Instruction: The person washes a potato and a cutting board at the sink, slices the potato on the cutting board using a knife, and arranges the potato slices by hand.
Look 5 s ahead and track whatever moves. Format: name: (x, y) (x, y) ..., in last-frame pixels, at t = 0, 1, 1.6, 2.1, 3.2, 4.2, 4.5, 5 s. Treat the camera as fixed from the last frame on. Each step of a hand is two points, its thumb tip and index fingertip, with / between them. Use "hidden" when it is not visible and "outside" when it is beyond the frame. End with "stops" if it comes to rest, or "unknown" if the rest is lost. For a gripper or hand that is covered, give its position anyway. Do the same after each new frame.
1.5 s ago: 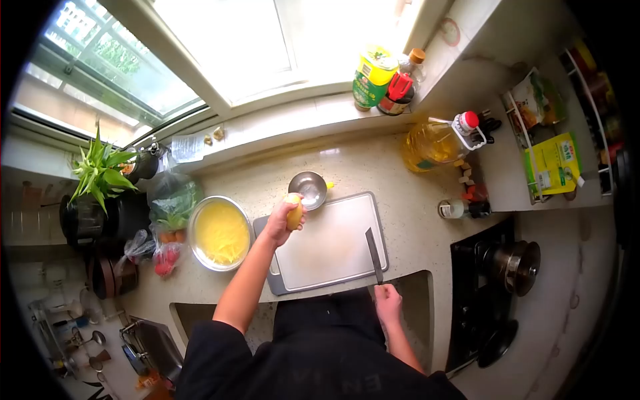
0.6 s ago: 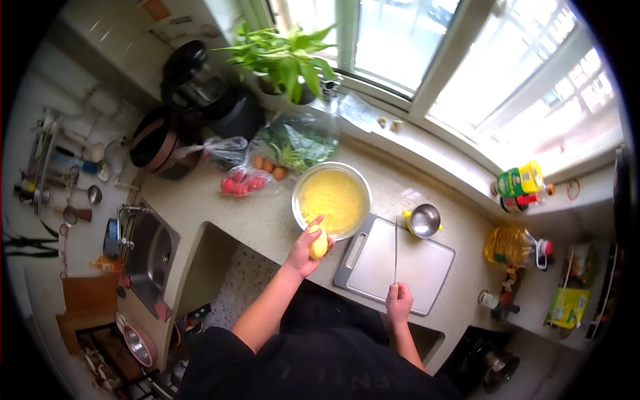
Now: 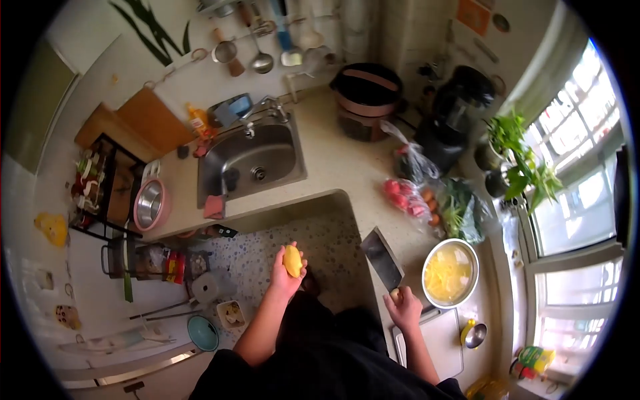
peeled yellow potato: (292, 261) (218, 192) (219, 167) (213, 167) (211, 168) (221, 154) (220, 153) (252, 146)
cleaver with wooden handle: (383, 262) (260, 161) (265, 140) (251, 154) (261, 149) (257, 161) (258, 156) (304, 158)
left hand: (282, 247)/(294, 244) (211, 184)/(220, 182) (214, 160)/(222, 160) (210, 161)/(216, 160) (207, 161)/(214, 161) (219, 147)/(223, 150) (216, 146)/(222, 149) (249, 137)/(257, 138)
right hand: (387, 296)/(399, 294) (265, 149)/(270, 118) (265, 131)/(269, 112) (256, 155)/(259, 146) (262, 146)/(256, 151) (257, 166)/(264, 161) (257, 161)/(262, 155) (295, 168)/(301, 164)

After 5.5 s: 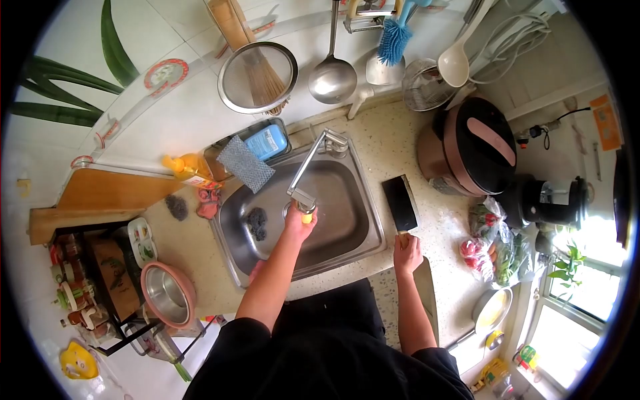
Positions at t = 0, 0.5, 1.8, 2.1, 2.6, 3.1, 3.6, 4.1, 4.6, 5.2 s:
peeled yellow potato: (307, 215) (309, 214) (283, 252) (281, 260) (374, 313) (444, 356) (458, 352) (446, 363) (408, 362) (253, 352)
white cutting board with grey rim: (468, 354) (468, 354) (468, 354) (468, 354) (468, 354) (468, 354) (467, 356) (456, 373) (437, 365) (342, 319)
left hand: (297, 197)/(306, 197) (292, 193)/(306, 190) (287, 238)/(276, 232) (277, 245)/(282, 241) (386, 300)/(391, 300) (457, 351)/(456, 346) (468, 348)/(464, 347) (457, 359)/(452, 358) (422, 355)/(417, 356) (247, 339)/(266, 342)
right hand: (398, 237)/(407, 237) (397, 229)/(405, 226) (373, 270)/(373, 262) (393, 322)/(397, 317) (402, 372)/(399, 367) (438, 384)/(440, 384) (458, 374)/(458, 378) (455, 390)/(448, 390) (446, 384)/(441, 382) (417, 324)/(412, 322)

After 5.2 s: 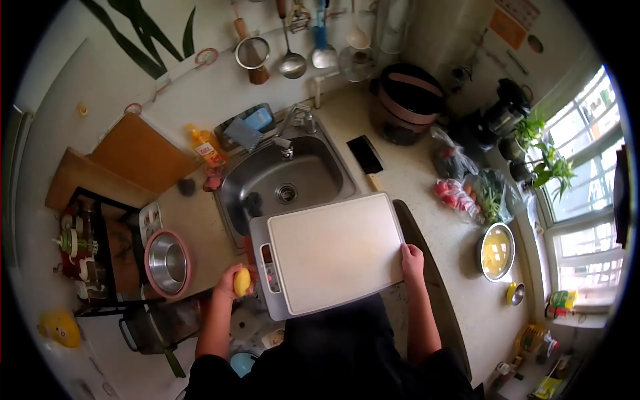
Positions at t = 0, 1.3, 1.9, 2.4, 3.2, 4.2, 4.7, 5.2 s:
peeled yellow potato: (241, 282) (248, 207) (264, 220) (261, 215) (267, 211) (271, 207) stops
white cutting board with grey rim: (330, 255) (273, 197) (272, 182) (268, 180) (271, 180) (273, 177) (275, 175) (276, 171)
chrome swivel faucet: (286, 125) (286, 125) (289, 133) (284, 123) (276, 110) (276, 105) (282, 116) (286, 126)
left hand: (236, 263)/(255, 271) (240, 192)/(252, 195) (258, 203)/(264, 203) (256, 198)/(263, 197) (259, 195)/(268, 196) (263, 191)/(270, 192) stops
right hand: (405, 244)/(401, 248) (307, 176)/(313, 182) (293, 133)/(295, 121) (286, 147)/(287, 150) (269, 132)/(268, 134) (267, 132)/(268, 132) (282, 149)/(281, 144) (291, 132)/(288, 122)

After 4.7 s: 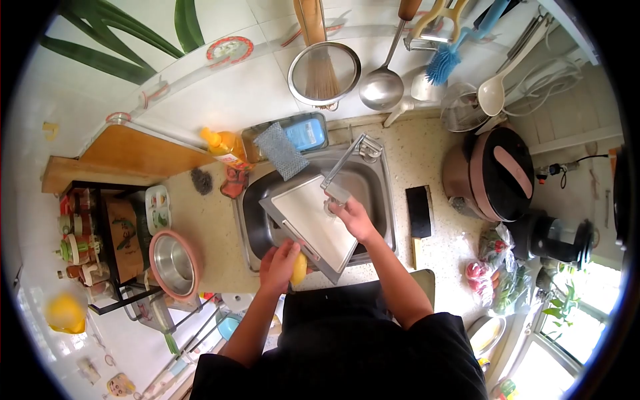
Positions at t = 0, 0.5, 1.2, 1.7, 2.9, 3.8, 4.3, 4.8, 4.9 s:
peeled yellow potato: (299, 268) (299, 269) (296, 272) (288, 284) (225, 313) (387, 384) (421, 382) (441, 361) (440, 355)
white cutting board with grey rim: (311, 222) (314, 221) (310, 225) (295, 245) (305, 297) (404, 392) (422, 393) (441, 378) (442, 375)
left hand: (293, 244)/(300, 241) (294, 246)/(302, 245) (292, 248)/(301, 247) (277, 261)/(295, 251) (233, 306)/(243, 306) (405, 395)/(401, 392) (431, 393)/(429, 391) (450, 370)/(447, 369) (449, 365)/(445, 362)
right hand: (330, 207)/(329, 192) (345, 166)/(345, 146) (353, 214)/(354, 203) (353, 242)/(350, 241) (359, 325)/(357, 319) outside outside outside/(425, 398) (426, 399)/(423, 395)

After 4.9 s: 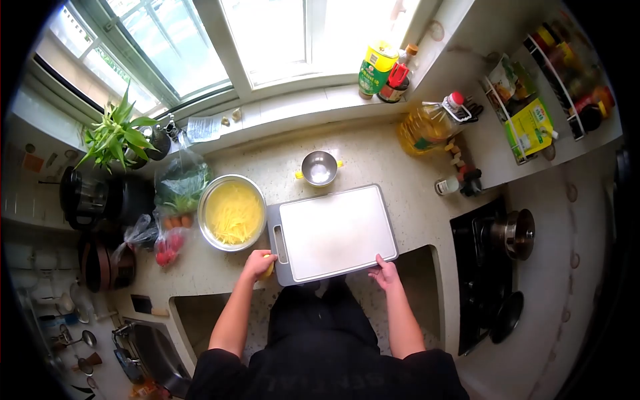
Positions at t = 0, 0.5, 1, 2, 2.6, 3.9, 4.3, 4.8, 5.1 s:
peeled yellow potato: (267, 269) (293, 245) (319, 228) (315, 231) (315, 231) (315, 231) (315, 231) (316, 226) (312, 233)
cleaver with wooden handle: (144, 305) (144, 305) (144, 305) (144, 305) (140, 305) (350, 231) (377, 222) (370, 216) (358, 223)
left hand: (277, 257)/(277, 260) (303, 246)/(294, 233) (325, 232)/(315, 215) (160, 310)/(169, 319) (150, 318)/(158, 321) (325, 317)/(332, 317) (312, 260)/(302, 245) (323, 231)/(312, 215) (314, 232)/(304, 224)
right hand: (377, 254)/(372, 258) (371, 260)/(368, 269) (355, 259)/(352, 264) (225, 313)/(229, 314) (221, 312)/(224, 314) (352, 284)/(354, 279) (375, 256)/(379, 262) (370, 248)/(374, 255) (367, 248)/(374, 253)

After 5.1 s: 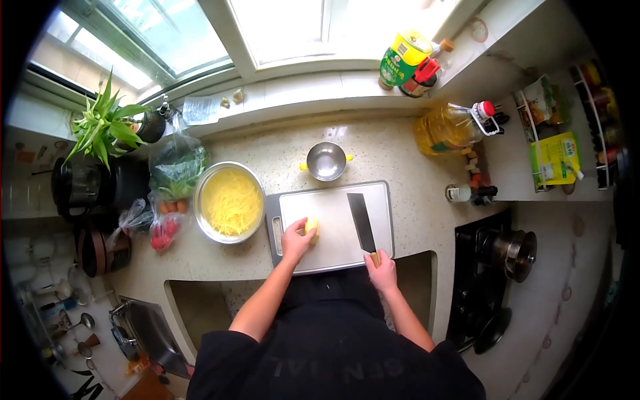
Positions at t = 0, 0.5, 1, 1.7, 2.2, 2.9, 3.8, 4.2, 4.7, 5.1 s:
peeled yellow potato: (312, 229) (324, 228) (323, 230) (323, 229) (323, 229) (322, 228) (321, 228) (320, 228) (321, 229) (325, 225)
cleaver with wooden handle: (362, 225) (348, 232) (344, 243) (343, 241) (344, 241) (343, 239) (335, 231) (333, 228) (331, 226) (369, 220)
left hand: (315, 230)/(305, 219) (325, 227)/(315, 219) (324, 229)/(316, 220) (325, 230)/(316, 221) (324, 230)/(315, 222) (324, 229)/(316, 222) (325, 231)/(315, 223) (324, 232)/(315, 223) (324, 232)/(315, 223) (330, 229)/(319, 218)
right hand: (368, 255)/(375, 260) (359, 261)/(368, 262) (357, 269)/(366, 268) (356, 269)/(367, 270) (356, 267)/(367, 269) (355, 265)/(365, 267) (346, 256)/(357, 258) (345, 254)/(355, 255) (342, 252)/(351, 252) (376, 250)/(382, 253)

